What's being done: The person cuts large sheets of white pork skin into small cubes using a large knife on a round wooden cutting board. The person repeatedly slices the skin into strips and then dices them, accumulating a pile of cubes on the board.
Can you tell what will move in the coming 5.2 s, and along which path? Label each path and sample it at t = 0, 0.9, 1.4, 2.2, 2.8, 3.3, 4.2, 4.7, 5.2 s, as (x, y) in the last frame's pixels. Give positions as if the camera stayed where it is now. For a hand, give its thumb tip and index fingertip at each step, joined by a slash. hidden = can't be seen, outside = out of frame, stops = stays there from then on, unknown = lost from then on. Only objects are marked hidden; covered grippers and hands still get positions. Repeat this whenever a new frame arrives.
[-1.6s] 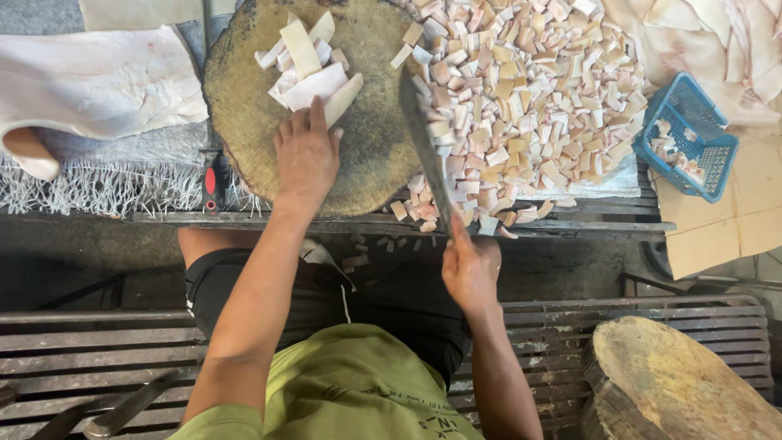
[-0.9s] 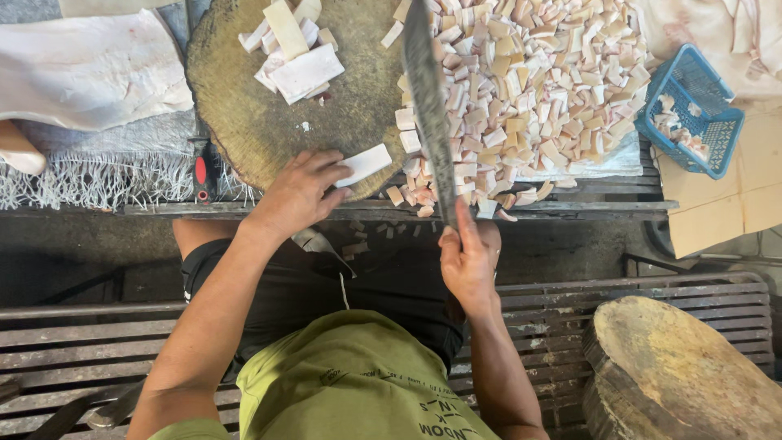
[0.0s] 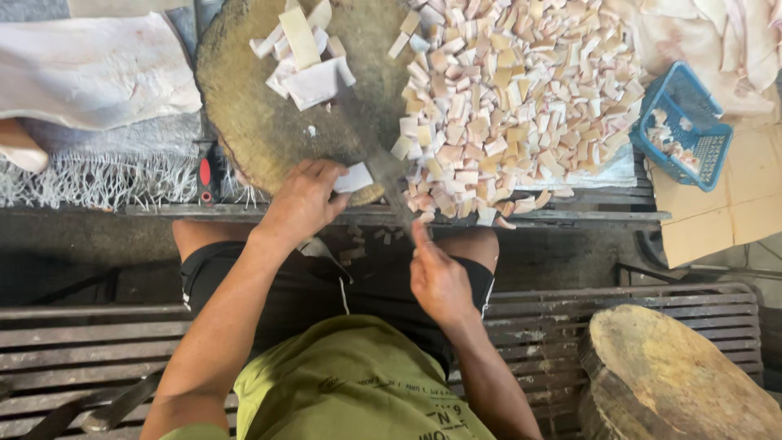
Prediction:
large machete knife: (381, 165) (354, 166) (385, 177) (409, 133) (435, 129) (401, 132) (465, 128) (373, 164) (407, 131)
wide pork skin strip: (318, 83) (318, 83) (323, 79) (351, 115) (361, 175) (356, 178) (349, 179) (345, 182) hidden
left hand: (345, 194)/(342, 169) (321, 175)/(311, 147) (297, 101)/(293, 70) (339, 147)/(330, 109) (335, 208)/(335, 174) (318, 206)/(335, 184) (333, 195)/(335, 185) (275, 139)/(276, 127) (323, 74)/(285, 38)
right hand: (419, 256)/(424, 221) (405, 270)/(405, 228) (423, 262)/(425, 224) (437, 222)/(443, 188) (441, 249)/(455, 219) (427, 255)/(441, 221) (434, 264)/(454, 229) (426, 275)/(428, 237) (443, 224)/(444, 189)

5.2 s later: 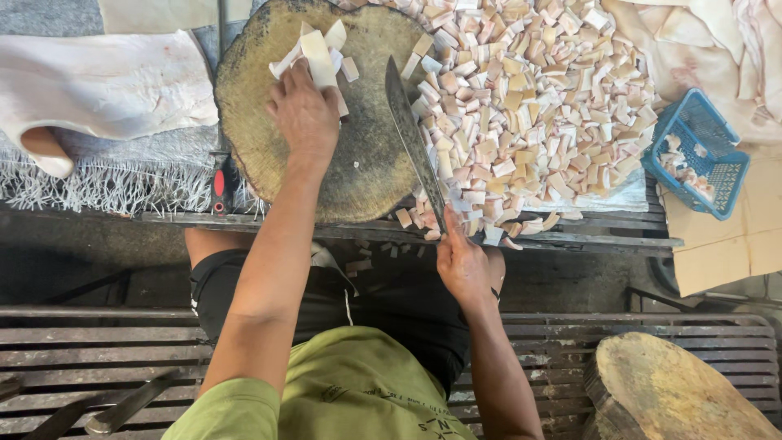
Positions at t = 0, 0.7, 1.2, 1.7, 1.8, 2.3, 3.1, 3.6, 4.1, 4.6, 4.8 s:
large machete knife: (417, 149) (416, 143) (427, 142) (413, 152) (453, 147) (462, 148) (408, 147) (391, 160) (419, 156) (419, 149) (479, 148)
long tan-backed pork skin strip: (320, 65) (348, 98) (374, 194) (364, 199) (364, 200) (364, 194) (360, 191) (364, 189) hidden hidden hidden
white pork skin strip: (318, 96) (318, 96) (318, 96) (318, 96) (318, 96) (318, 96) (318, 96) (318, 96) (327, 79) (362, 189) (361, 192)
left hand: (338, 92)/(302, 56) (344, 116)/(338, 94) (357, 210)/(358, 175) (344, 222)/(343, 195) (343, 223)/(341, 196) (345, 216)/(343, 195) (352, 210)/(347, 189) (334, 200)/(330, 185) (337, 111)/(304, 82) (338, 206)/(344, 180) (340, 213)/(343, 179)
right hand: (449, 242)/(451, 208) (442, 236)/(448, 199) (447, 247)/(460, 211) (441, 266)/(450, 229) (456, 267)/(470, 233) (447, 273)/(464, 238) (438, 274)/(450, 238) (427, 283)/(433, 242) (445, 252)/(450, 217) (446, 250)/(453, 217) (462, 262)/(480, 232)

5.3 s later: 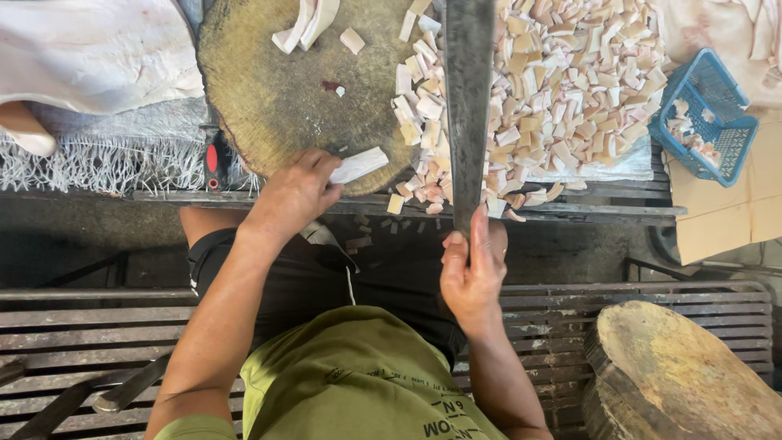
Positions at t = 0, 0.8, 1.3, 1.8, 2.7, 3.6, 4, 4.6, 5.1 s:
large machete knife: (468, 116) (411, 119) (398, 128) (411, 126) (406, 118) (401, 105) (473, 104) (365, 161) (372, 168)
curved pork skin strip: (295, 27) (295, 27) (295, 27) (307, 4) (368, 158) (363, 166) (359, 165) (349, 172) hidden
left hand: (336, 187)/(335, 165) (352, 182)/(347, 162) (325, 165)/(320, 135) (322, 58)/(310, 18) (342, 171)/(341, 148) (344, 183)/(339, 164) (350, 182)/(344, 164) (354, 195)/(341, 160) (270, 73)/(265, 37)
right hand: (450, 241)/(468, 208) (440, 251)/(453, 214) (430, 253)/(441, 212) (440, 223)/(448, 185) (432, 213)/(442, 177) (432, 238)/(441, 205) (449, 236)/(465, 203) (414, 251)/(420, 212) (425, 257)/(428, 217)

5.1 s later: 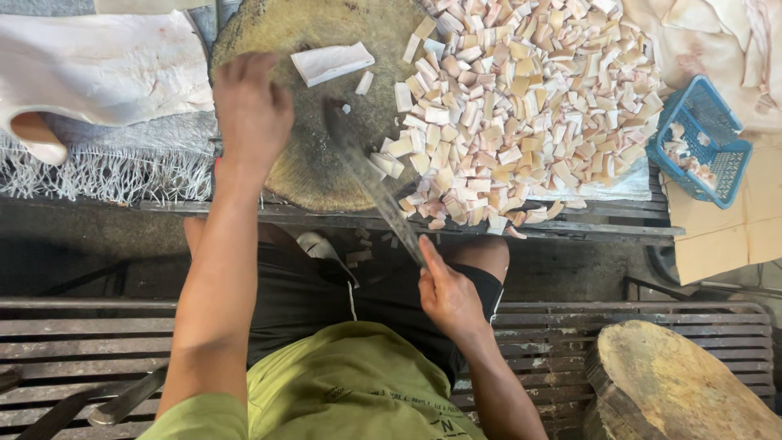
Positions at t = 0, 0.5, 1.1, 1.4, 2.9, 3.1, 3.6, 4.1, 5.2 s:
large machete knife: (376, 183) (406, 146) (440, 113) (404, 115) (377, 189) (376, 149) (424, 107) (397, 97) (232, 58)
thick pork skin strip: (332, 62) (340, 74) (358, 172) (353, 178) (344, 173) (339, 176) hidden hidden hidden
left hand: (280, 89)/(277, 56) (327, 97)/(318, 70) (329, 198)/(342, 175) (316, 203)/(325, 181) (317, 189)/(329, 176) (317, 189)/(327, 177) (352, 189)/(350, 174) (353, 181)/(352, 163) (116, 92)/(104, 104)
right hand: (427, 272)/(431, 232) (438, 240)/(445, 204) (452, 237)/(472, 203) (437, 244)/(452, 213) (410, 263)/(413, 228) (419, 266)/(424, 228) (459, 199)/(462, 161) (421, 183)/(429, 144) (297, 217)/(291, 203)

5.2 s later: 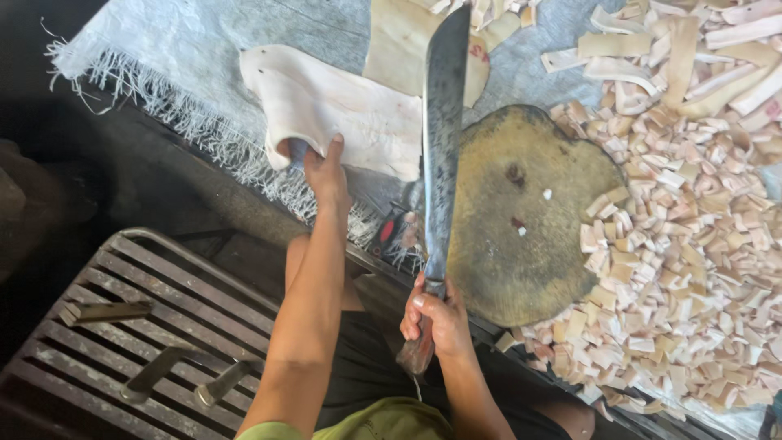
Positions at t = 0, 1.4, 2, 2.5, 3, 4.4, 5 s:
large machete knife: (442, 153) (617, 305) (597, 287) (612, 300) (636, 318) (675, 310) (548, 268)
large white pork skin sheet: (336, 112) (534, 239) (538, 247) (539, 261) (548, 255) (539, 239) (515, 243)
left hand: (336, 130)/(316, 128) (532, 222)/(517, 210) (550, 221)/(527, 224) (670, 183)/(660, 150) (492, 260)/(476, 224) (514, 168)/(507, 149) (448, 245)/(440, 199)
right hand: (421, 298)/(420, 282) (518, 384)/(527, 368) (504, 382)/(513, 363) (508, 383)/(518, 363) (537, 387)/(537, 365) (579, 379)/(574, 378) (517, 376)/(547, 350)

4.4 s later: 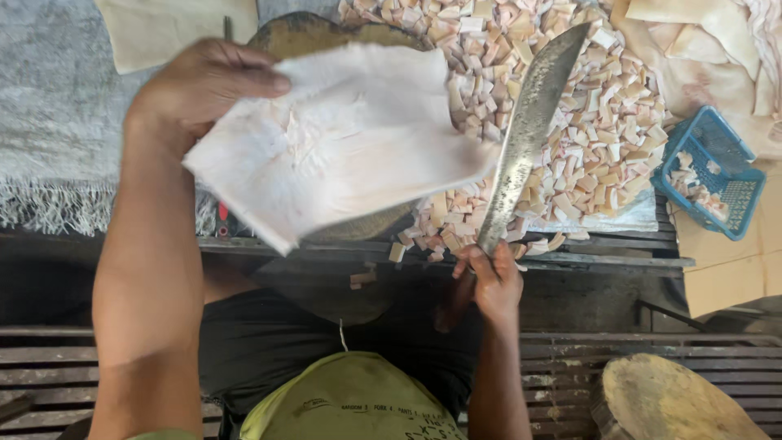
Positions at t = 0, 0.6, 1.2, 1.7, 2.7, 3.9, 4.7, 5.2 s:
large machete knife: (523, 144) (405, 164) (680, 298) (402, 184) (366, 177) (474, 172) (452, 182) (448, 180)
large white pork skin sheet: (336, 141) (341, 155) (345, 168) (336, 177) (283, 208) (319, 199) (302, 205) (302, 205)
squarish half sheet of pork skin: hidden hidden hidden hidden (393, 148) (393, 148) (397, 150) (280, 78)
left hand: (286, 82)/(278, 66) (299, 190)/(265, 150) (299, 221)/(266, 184) (281, 231)/(257, 192) (282, 247)/(259, 207) (299, 196)/(233, 162) (386, 124)/(365, 104) (243, 23)/(240, 19)
right hand: (476, 248)/(472, 249) (426, 274)/(438, 238) (565, 304)/(627, 309) (441, 295)/(447, 257) (412, 279)/(413, 241) (462, 280)/(483, 243) (445, 287)/(462, 251) (444, 286)/(462, 248)

